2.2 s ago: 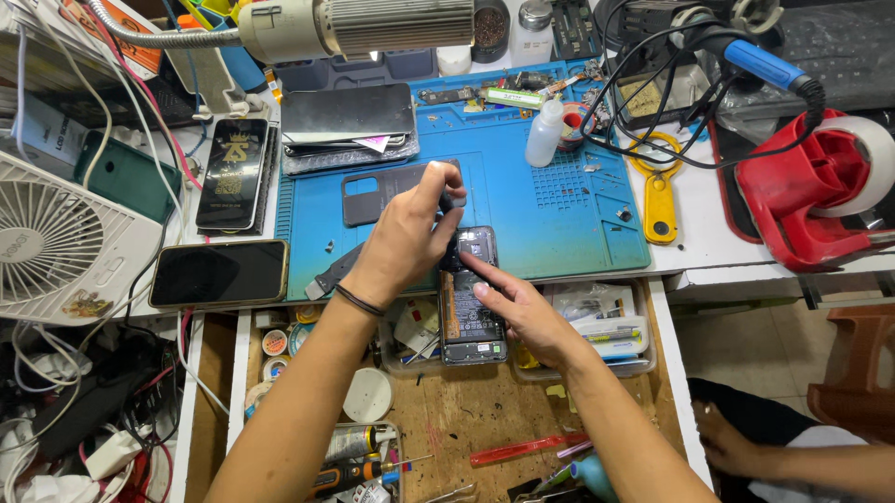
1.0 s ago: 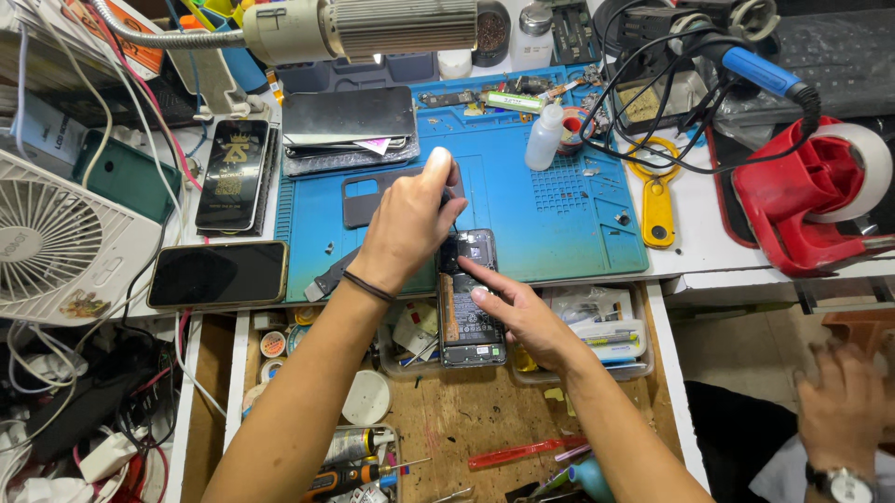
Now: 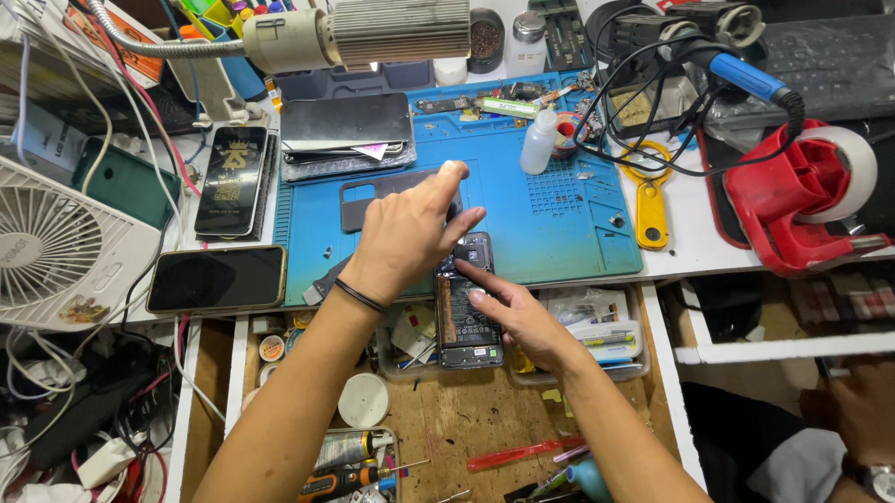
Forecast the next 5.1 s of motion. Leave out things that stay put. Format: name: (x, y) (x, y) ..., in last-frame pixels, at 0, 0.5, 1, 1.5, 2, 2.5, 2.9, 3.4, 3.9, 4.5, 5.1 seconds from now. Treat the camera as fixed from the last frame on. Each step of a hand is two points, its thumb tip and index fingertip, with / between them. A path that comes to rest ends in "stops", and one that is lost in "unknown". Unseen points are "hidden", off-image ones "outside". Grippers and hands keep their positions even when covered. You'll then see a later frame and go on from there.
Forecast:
black precision screwdriver: (453, 210) (451, 210) (448, 208) (417, 210) (431, 260) (409, 236) (445, 236) hidden hidden hidden hidden
left hand: (477, 211)/(461, 179) (466, 219)/(456, 183) (454, 216)/(449, 183) (427, 218)/(427, 183) (444, 266)/(440, 230) (419, 239)/(420, 209) (451, 233)/(455, 201) (480, 236)/(503, 211) (517, 209)/(491, 196) (502, 227)/(496, 195) (487, 228)/(506, 201)
right hand: (467, 296)/(458, 261) (471, 295)/(462, 265) (473, 296)/(463, 263) (476, 286)/(460, 262) (479, 289)/(478, 304) (472, 294)/(484, 311) stops

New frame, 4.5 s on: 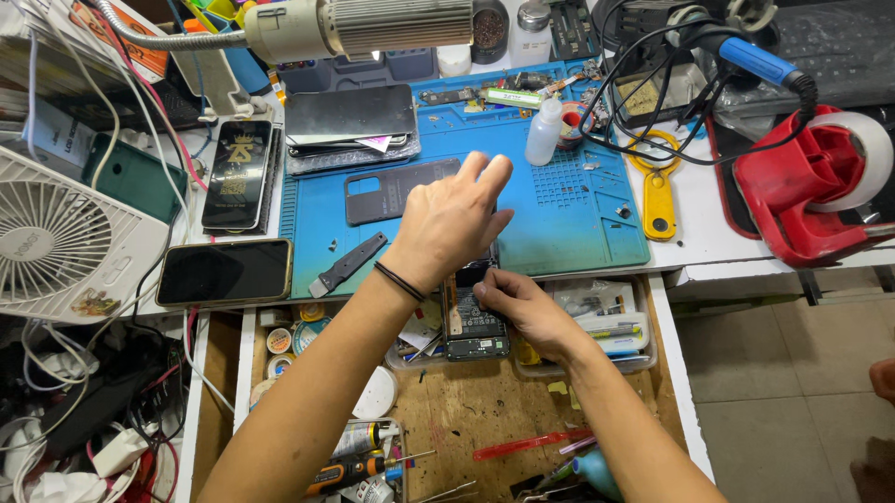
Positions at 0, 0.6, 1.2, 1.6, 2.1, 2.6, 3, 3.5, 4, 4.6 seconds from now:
black precision screwdriver: hidden hidden hidden hidden hidden (483, 205) (406, 223) (418, 309) (416, 328) (405, 339)
left hand: (505, 217)/(498, 184) (490, 218)/(508, 190) (521, 199)/(494, 177) (517, 220)/(502, 181) (503, 219)/(496, 181) (487, 217)/(496, 187) (417, 224)/(406, 196) (448, 305)/(431, 311) (449, 325)/(425, 331) (437, 329)/(416, 336)
right hand: (477, 287)/(488, 302) (476, 289)/(486, 306) (476, 288)/(487, 303) (477, 288)/(488, 303) (477, 289)/(486, 304) (477, 289)/(489, 305) (477, 284)/(485, 302) (472, 301)/(485, 317) (473, 318)/(492, 334) (479, 325)/(497, 341)

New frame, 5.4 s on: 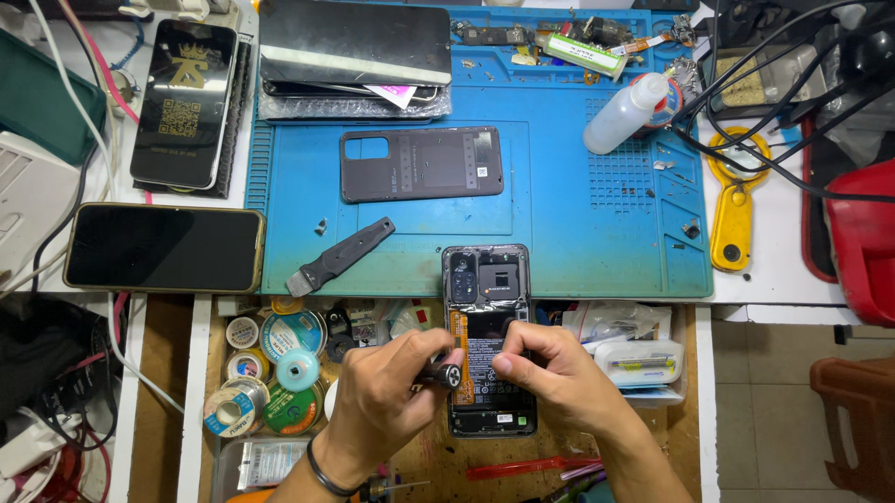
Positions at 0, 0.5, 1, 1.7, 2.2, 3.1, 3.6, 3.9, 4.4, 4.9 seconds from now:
black precision screwdriver: (439, 373) (444, 383) (446, 383) (446, 383) (447, 381) (395, 266) (515, 239) (511, 236) (502, 240) (466, 324)
left hand: (450, 354)/(447, 344) (458, 370)/(468, 306) (440, 375)/(470, 314) (435, 375)/(468, 309) (435, 380)/(469, 314) (413, 274)/(400, 241) (537, 244)/(532, 216) (532, 241)/(527, 217) (525, 236)/(505, 208) (477, 319)/(450, 283)
right hand: (496, 360)/(519, 377) (478, 376)/(510, 388) (480, 376)/(508, 388) (479, 379)/(508, 388) (482, 374)/(511, 385) (492, 327)/(502, 349) (495, 333)/(507, 358) (496, 327)/(506, 354) (494, 317)/(501, 346) (501, 302)/(500, 336)

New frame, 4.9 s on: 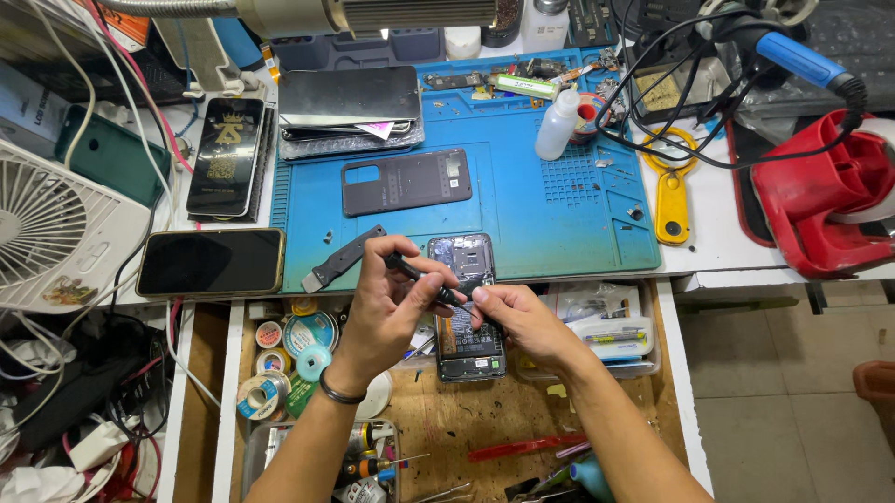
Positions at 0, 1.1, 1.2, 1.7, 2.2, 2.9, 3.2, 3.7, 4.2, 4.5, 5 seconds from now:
black precision screwdriver: (431, 284) (460, 213) (461, 214) (465, 216) (470, 221) (471, 220) (472, 220) (445, 207) (424, 288) (435, 290) (415, 278)
left hand: (438, 277)/(416, 253) (477, 216)/(472, 193) (483, 216)/(472, 194) (498, 223)/(473, 196) (488, 227)/(479, 194) (481, 228)/(474, 194) (483, 229)/(480, 194) (462, 214)/(452, 191) (437, 297)/(418, 273) (451, 304)/(434, 283) (425, 276)/(403, 249)

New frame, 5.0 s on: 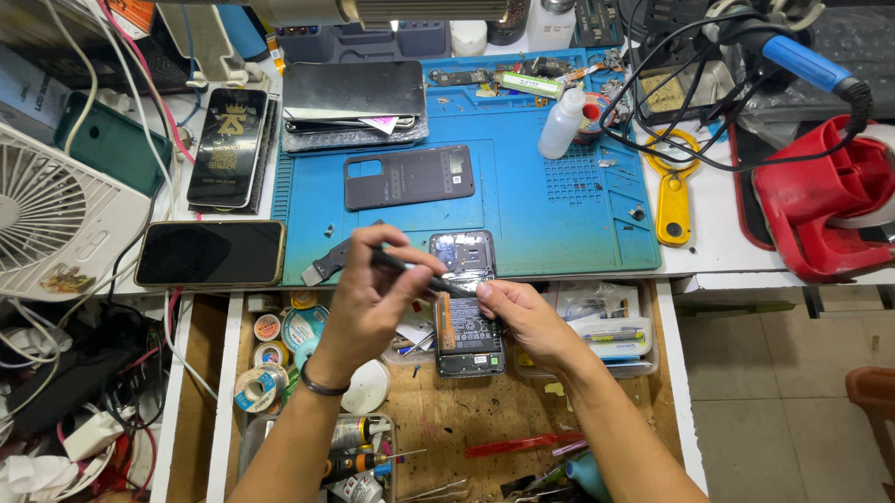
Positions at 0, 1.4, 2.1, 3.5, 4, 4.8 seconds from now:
black precision screwdriver: (418, 274) (398, 339) (394, 336) (392, 336) (392, 333) (380, 334)
dark gray phone back cover: (408, 177) (408, 177) (408, 177) (408, 177) (407, 178) (454, 162)
left hand: (428, 272)/(407, 244) (453, 332)/(417, 353) (452, 331)/(415, 351) (452, 331)/(420, 349) (453, 329)/(421, 347) (442, 326)/(410, 348)
right hand: (479, 283)/(491, 314) (422, 157)/(449, 176) (402, 158)/(416, 168) (410, 141)/(435, 161) (438, 208)/(438, 159) (487, 196)/(493, 148)

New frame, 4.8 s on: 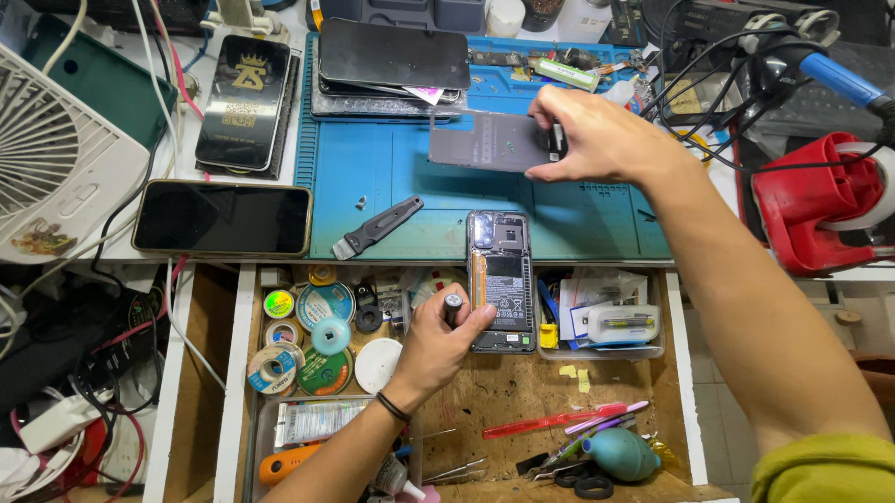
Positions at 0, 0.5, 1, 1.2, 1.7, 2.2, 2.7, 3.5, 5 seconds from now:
opened smartphone with exposed battery: (501, 281) (501, 283) (501, 285) (500, 285) (516, 274) (542, 256) (554, 255) (559, 252) (560, 259)
black precision screwdriver: (452, 309) (454, 310) (452, 313) (451, 314) (483, 320) (408, 151) (396, 159) stops
dark gray phone back cover: (495, 142) (522, 168) stops
tiny thin dark phone part: hidden (435, 161) (435, 161) (435, 161) (435, 161) (435, 161) (467, 174) (532, 202) (633, 210)
left hand: (490, 306)/(456, 327) (493, 307)/(460, 328) (493, 307)/(459, 328) (492, 307)/(458, 328) (505, 304)/(466, 328) (367, 165)/(376, 146) (434, 158)/(432, 161) (535, 213)/(511, 184) (621, 220)/(594, 144)
right hand: (536, 179)/(548, 131) (559, 205)/(574, 158) (550, 205)/(565, 167) (546, 191)/(571, 164) (519, 273)/(559, 199) (549, 257)/(550, 262) (561, 256)/(567, 264) (570, 254)/(578, 261) (572, 253)/(577, 260)

